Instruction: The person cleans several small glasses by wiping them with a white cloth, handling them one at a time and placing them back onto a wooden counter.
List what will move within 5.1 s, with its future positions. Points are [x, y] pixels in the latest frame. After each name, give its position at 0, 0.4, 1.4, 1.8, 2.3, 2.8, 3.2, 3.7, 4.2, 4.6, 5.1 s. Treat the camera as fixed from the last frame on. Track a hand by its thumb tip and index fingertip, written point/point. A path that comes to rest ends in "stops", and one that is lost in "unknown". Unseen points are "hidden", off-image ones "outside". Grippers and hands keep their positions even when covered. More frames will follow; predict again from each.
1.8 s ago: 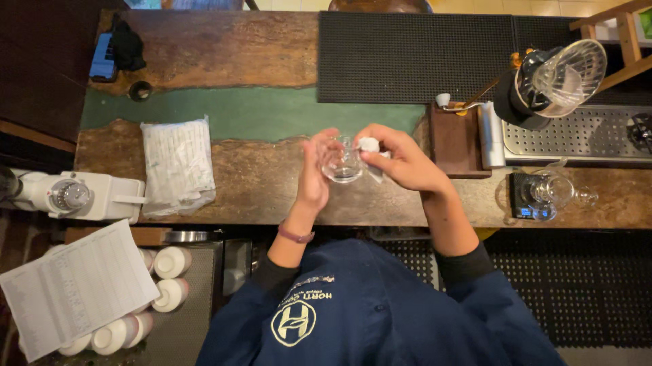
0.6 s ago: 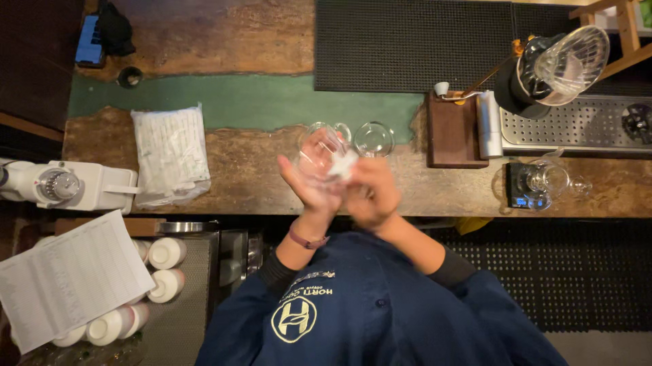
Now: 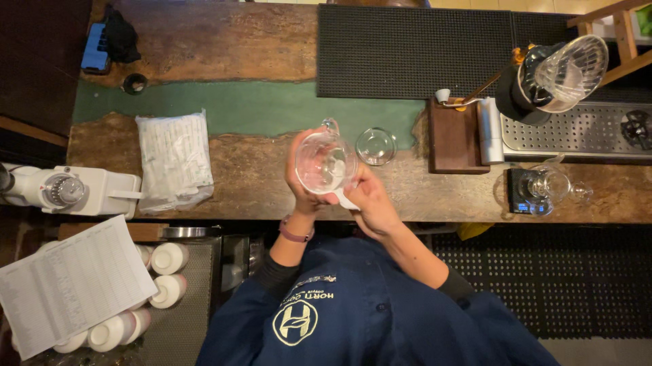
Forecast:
small clear glass cup with handle: [326, 162] [335, 158] [381, 106] [364, 106] [360, 109] stops
small clear glass cup with handle: hidden hidden [318, 144] [318, 144] [323, 146] [373, 151] [372, 152] [386, 158] [390, 164] [392, 162] [374, 140]
small white cloth: [345, 195] [382, 158] [430, 211] [417, 213] [391, 202] [377, 142] [377, 166] [401, 141] [389, 164] [385, 169] [460, 131]
left hand: [333, 199]/[310, 129] [360, 194]/[326, 134] [391, 127]/[372, 94] [372, 127]/[351, 99] [323, 168]/[306, 135] [370, 168]/[378, 129] [379, 161]/[391, 134] [389, 173]/[411, 129] [392, 191]/[409, 139] [391, 189]/[409, 139] [383, 175]/[372, 110]
right hand: [348, 188]/[354, 182] [387, 175]/[389, 164] [434, 209]/[434, 204] [418, 212]/[418, 206] [392, 201]/[391, 196] [395, 162]/[383, 144] [376, 163]/[374, 155] [408, 157]/[400, 144] [412, 180]/[400, 167] [398, 183]/[393, 175] [463, 142]/[468, 134]

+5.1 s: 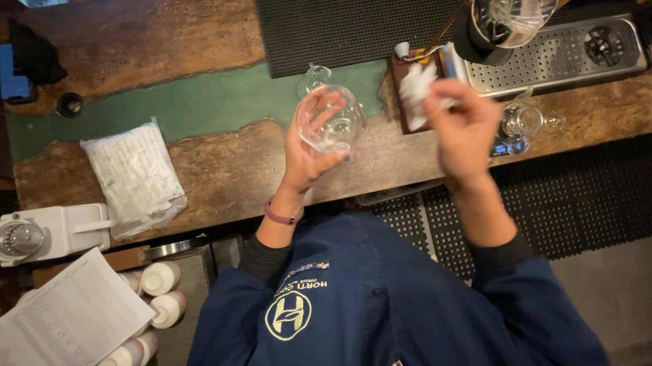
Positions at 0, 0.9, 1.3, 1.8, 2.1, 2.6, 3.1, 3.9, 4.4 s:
small clear glass cup with handle: [330, 119] [327, 124] [324, 124] [323, 123] [331, 138] [325, 136] [315, 123] [312, 133] [321, 158]
small white cloth: [418, 89] [320, 148] [318, 142] [318, 141] [354, 102] [349, 106] [304, 147] [325, 117] [333, 127]
left hand: [347, 154]/[321, 86] [317, 160]/[328, 95] [318, 156]/[325, 96] [312, 158]/[324, 98] [309, 158]/[338, 102] [271, 120]/[331, 112] [286, 135]/[308, 104] [304, 145]/[295, 109] [279, 154]/[322, 123]
right hand: [423, 101]/[426, 91] [347, 154]/[338, 150] [342, 141]/[339, 137] [344, 150]/[338, 146] [355, 111]/[360, 103] [351, 116]/[352, 110] [317, 160]/[315, 153] [337, 132]/[336, 127] [342, 138]/[335, 127]

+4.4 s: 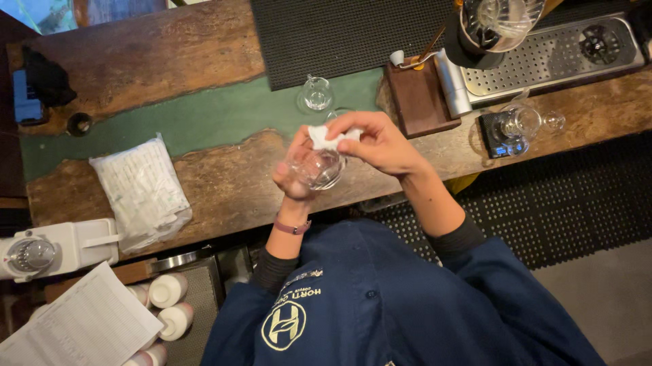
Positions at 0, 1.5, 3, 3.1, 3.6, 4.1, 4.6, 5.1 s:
small clear glass cup with handle: [319, 167] [299, 137] [341, 166] [340, 178] [300, 136] [300, 115] [300, 115] hidden
small white cloth: [328, 136] [321, 130] hidden [349, 179] [408, 173] [388, 245] [440, 250] [584, 299]
left hand: [278, 164]/[319, 132] [266, 144]/[304, 108] [344, 180]/[348, 141] [345, 186]/[349, 150] [320, 148]/[291, 124] [316, 135]/[274, 112] [417, 224]/[418, 207] [596, 309]/[606, 299]
right hand: [337, 147]/[330, 137] [328, 145]/[330, 144] [349, 172]/[345, 163] [343, 182]/[342, 178] [408, 176]/[412, 172] [388, 247]/[391, 245] [441, 253]/[444, 243] [561, 302]/[573, 296]

